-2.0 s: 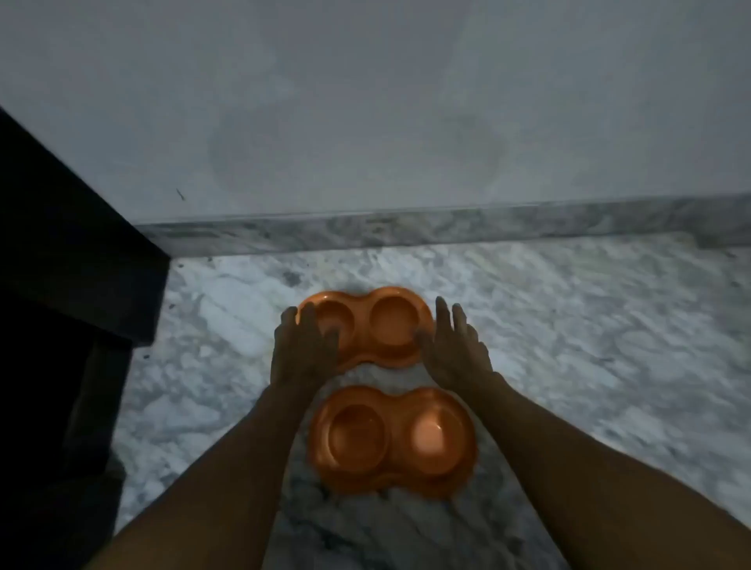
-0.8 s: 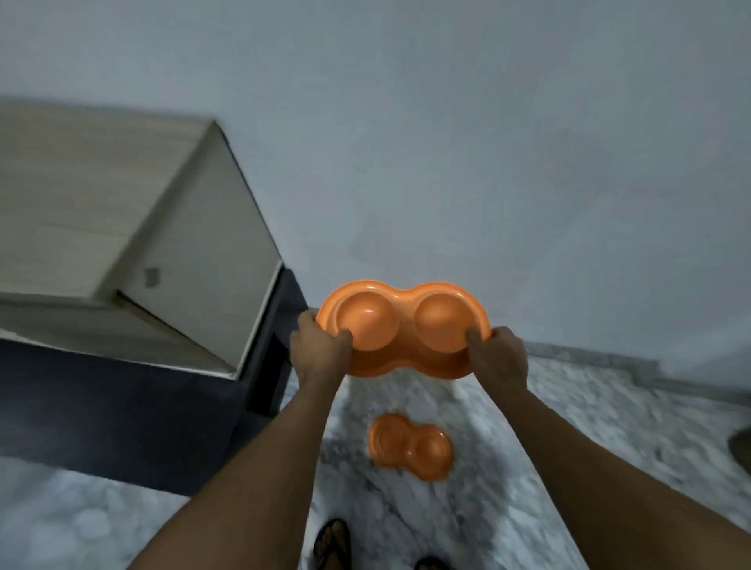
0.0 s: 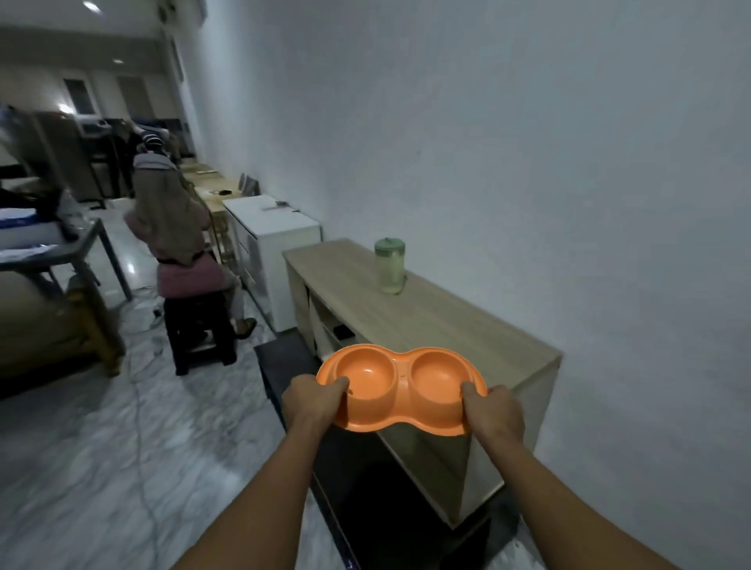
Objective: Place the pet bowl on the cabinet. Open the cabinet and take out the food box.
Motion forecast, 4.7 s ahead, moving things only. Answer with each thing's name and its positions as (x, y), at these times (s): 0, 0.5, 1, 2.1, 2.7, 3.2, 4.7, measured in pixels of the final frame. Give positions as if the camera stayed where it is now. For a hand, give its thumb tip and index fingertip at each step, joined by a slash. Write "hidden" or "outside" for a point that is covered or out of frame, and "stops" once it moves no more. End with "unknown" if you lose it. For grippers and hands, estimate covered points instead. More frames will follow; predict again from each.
orange double pet bowl: (402, 388) (285, 317) (271, 258) (344, 259) stops
wooden cabinet door: (300, 308) (300, 308) (300, 308) (300, 308) (300, 308) (300, 308) (317, 327)
left hand: (346, 376)/(335, 394) (235, 307)/(228, 321) (237, 250)/(229, 258) (329, 246)/(326, 250) (337, 248)/(333, 255) (322, 250)/(320, 258) (291, 272)/(297, 278)
right hand: (465, 381)/(475, 405) (334, 310)/(343, 331) (304, 252)/(310, 266) (361, 265)/(361, 278) (364, 265)/(363, 281) (334, 276)/(335, 283) (298, 287)/(301, 282)

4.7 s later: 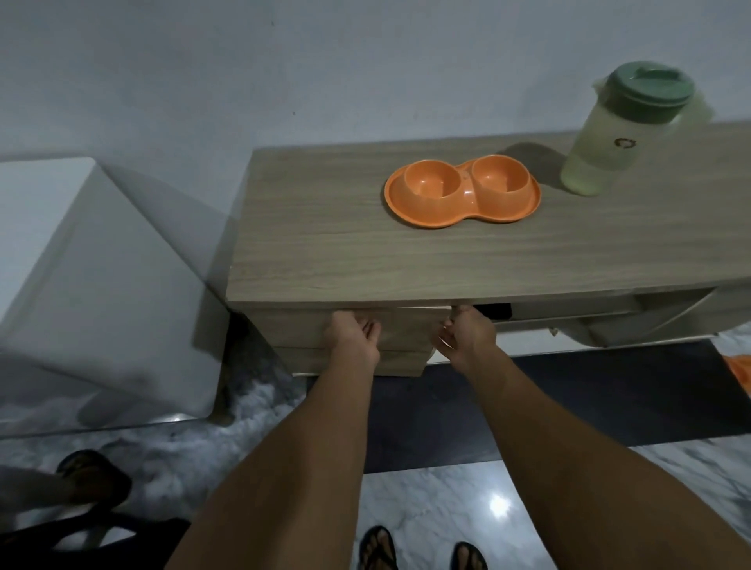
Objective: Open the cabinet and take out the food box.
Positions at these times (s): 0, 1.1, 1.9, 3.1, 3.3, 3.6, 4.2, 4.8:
wooden cabinet door: (340, 341) (230, 476) (176, 467) (279, 373) stops
clear plastic food box: hidden (356, 348) (356, 348) (356, 348) (355, 350) (355, 353) (368, 390) (365, 405)
clear blue-rimmed lid with sticker: hidden (352, 341) (352, 341) (352, 341) (353, 341) (353, 345) (366, 380) (364, 394)
left hand: (352, 314)/(358, 311) (185, 552)/(193, 539) (99, 554)/(76, 489) (326, 376)/(318, 357) (331, 373)/(320, 354) (337, 366)/(323, 350) (343, 404)/(346, 397) (341, 412)/(344, 411)
right hand: (453, 323)/(446, 308) (260, 486)/(200, 455) (204, 491)/(165, 429) (374, 374)/(382, 358) (374, 370)/(381, 354) (375, 357)/(377, 355) (388, 383)/(400, 380) (384, 394)/(390, 395)

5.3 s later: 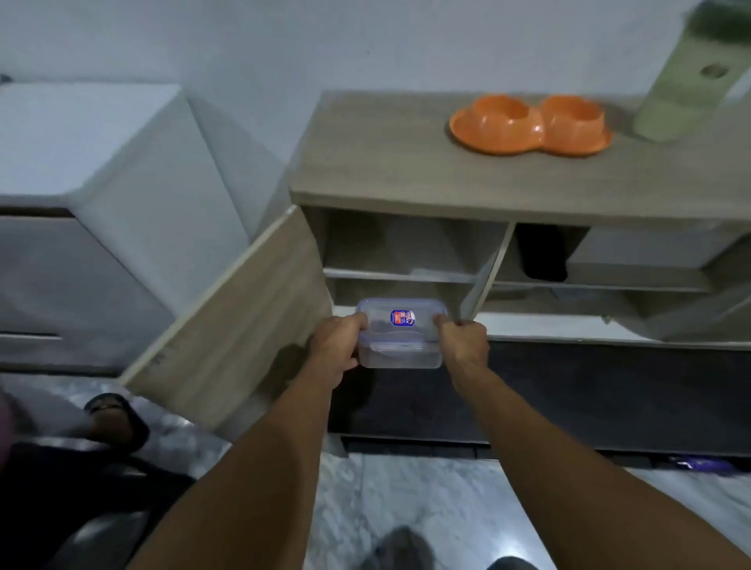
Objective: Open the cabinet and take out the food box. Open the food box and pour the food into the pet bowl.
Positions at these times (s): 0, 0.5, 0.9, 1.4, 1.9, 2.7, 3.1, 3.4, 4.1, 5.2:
clear plastic food box: (400, 348) (387, 205) (390, 157) (386, 124) (370, 128) (366, 127) (367, 129) (367, 129) (365, 126) (359, 116)
clear blue-rimmed lid with sticker: (402, 319) (391, 149) (395, 106) (388, 86) (372, 98) (367, 97) (368, 101) (369, 99) (366, 100) (365, 90)
left hand: (368, 324)/(367, 325) (328, 146)/(325, 150) (334, 94)/(336, 110) (345, 82)/(343, 87) (336, 90)/(335, 90) (338, 83)/(334, 98) (338, 91)/(333, 105) (341, 94)/(333, 103) (336, 84)/(327, 93) (335, 86)/(333, 82)
right hand: (436, 313)/(439, 327) (446, 132)/(436, 168) (447, 83)/(442, 124) (428, 64)/(428, 95) (403, 83)/(403, 105) (396, 76)/(397, 103) (390, 82)/(401, 107) (391, 91)/(396, 91) (373, 69)/(384, 85) (367, 112)/(371, 101)

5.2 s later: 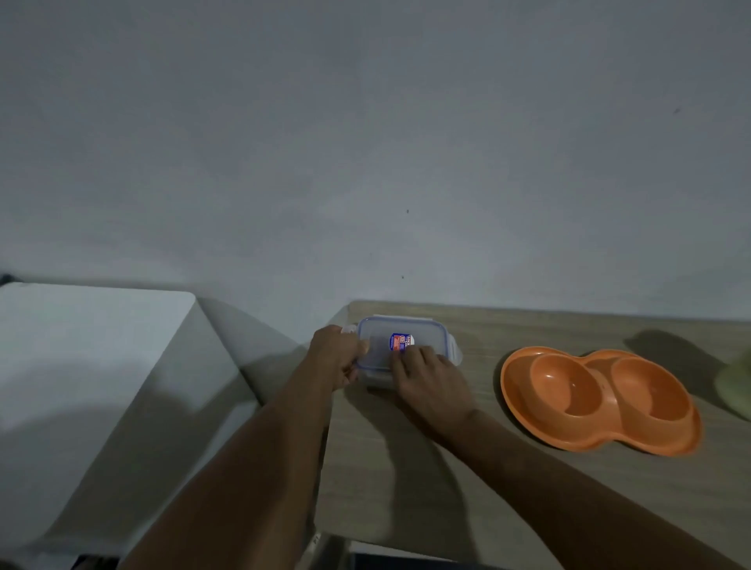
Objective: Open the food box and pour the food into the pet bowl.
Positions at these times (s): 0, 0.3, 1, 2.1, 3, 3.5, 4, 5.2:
clear plastic food box: (393, 369) (393, 368) (396, 369) (400, 370) (403, 363) (403, 363) (398, 361) (651, 365)
clear blue-rimmed lid with sticker: (401, 343) (401, 342) (402, 343) (400, 342) (417, 457) (410, 473) stops
left hand: (367, 345)/(365, 339) (366, 344)/(366, 338) (366, 346)/(364, 338) (366, 345)/(357, 341) (344, 461)/(348, 460) (348, 458)/(314, 451) (344, 361)/(346, 378) (574, 386)/(580, 376)
right hand: (406, 387)/(411, 370) (417, 387)/(415, 371) (408, 379)/(416, 371) (417, 340)/(447, 343) (488, 463)/(492, 460) (465, 476)/(480, 479) (439, 364)/(439, 382) (678, 355)/(640, 352)

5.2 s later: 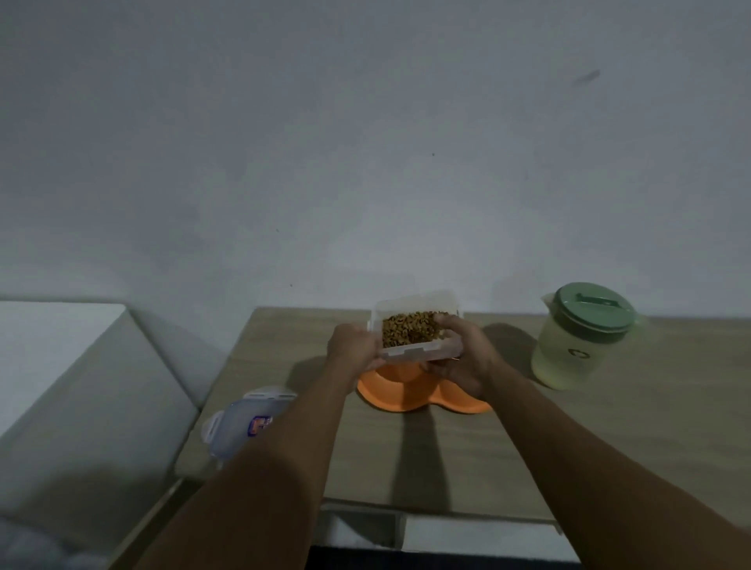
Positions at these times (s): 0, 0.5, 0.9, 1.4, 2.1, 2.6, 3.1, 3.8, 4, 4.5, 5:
clear plastic food box: (415, 329) (436, 323) (433, 323) (425, 322) (425, 321) (437, 321) (435, 325) (435, 321) (435, 324) (449, 338) (398, 334)
left hand: (375, 351)/(378, 343) (383, 388)/(381, 359) (383, 398)/(359, 374) (381, 397)/(358, 373) (381, 398)/(360, 375) (382, 397)/(359, 374) (381, 397)/(359, 374) (381, 398)/(360, 376) (382, 397)/(362, 375) (385, 398)/(363, 374) (368, 317)/(366, 332)
right hand: (430, 320)/(426, 325) (443, 321)/(455, 317) (438, 323)/(453, 315) (426, 320)/(446, 310) (426, 320)/(446, 309) (428, 314)/(455, 311) (426, 319)/(450, 317) (432, 319)/(452, 316) (428, 319)/(452, 316) (479, 319)/(468, 335) (427, 303)/(423, 336)

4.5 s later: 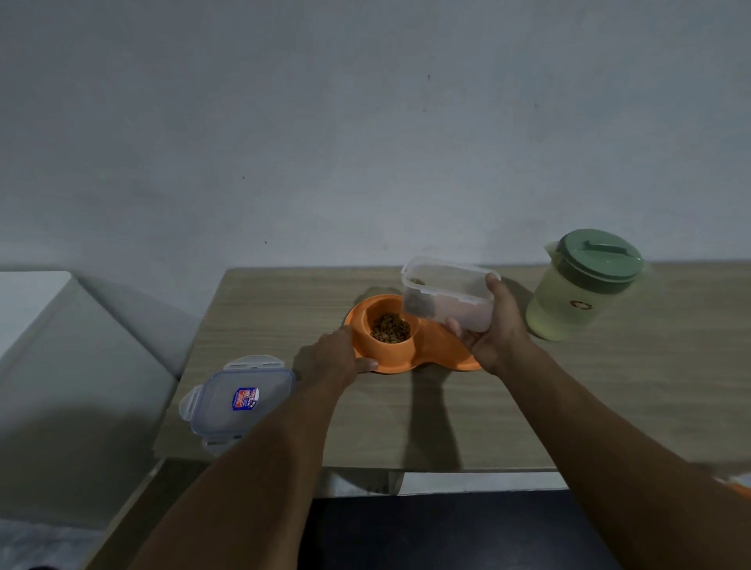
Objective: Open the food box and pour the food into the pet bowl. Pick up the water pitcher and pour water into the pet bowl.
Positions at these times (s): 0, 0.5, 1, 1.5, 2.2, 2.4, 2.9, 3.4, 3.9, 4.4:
clear plastic food box: (448, 295) (394, 293) (266, 289) (255, 309) (258, 298) stops
left hand: (380, 361)/(354, 336) (359, 276)/(358, 292) (221, 274)/(222, 289) (214, 313)/(217, 314) (220, 305)/(219, 305) (208, 300)/(214, 312) (219, 264)/(231, 280) (418, 241)/(422, 273) (577, 238)/(531, 244) (593, 254)/(578, 260)
right hand: (482, 273)/(468, 290) (427, 258)/(420, 293) (306, 288)/(310, 304) (281, 312)/(289, 314) (281, 300)/(293, 299) (289, 297)/(290, 304) (343, 274)/(336, 291) (561, 255)/(549, 266) (678, 257)/(667, 267) (663, 259)/(639, 277)

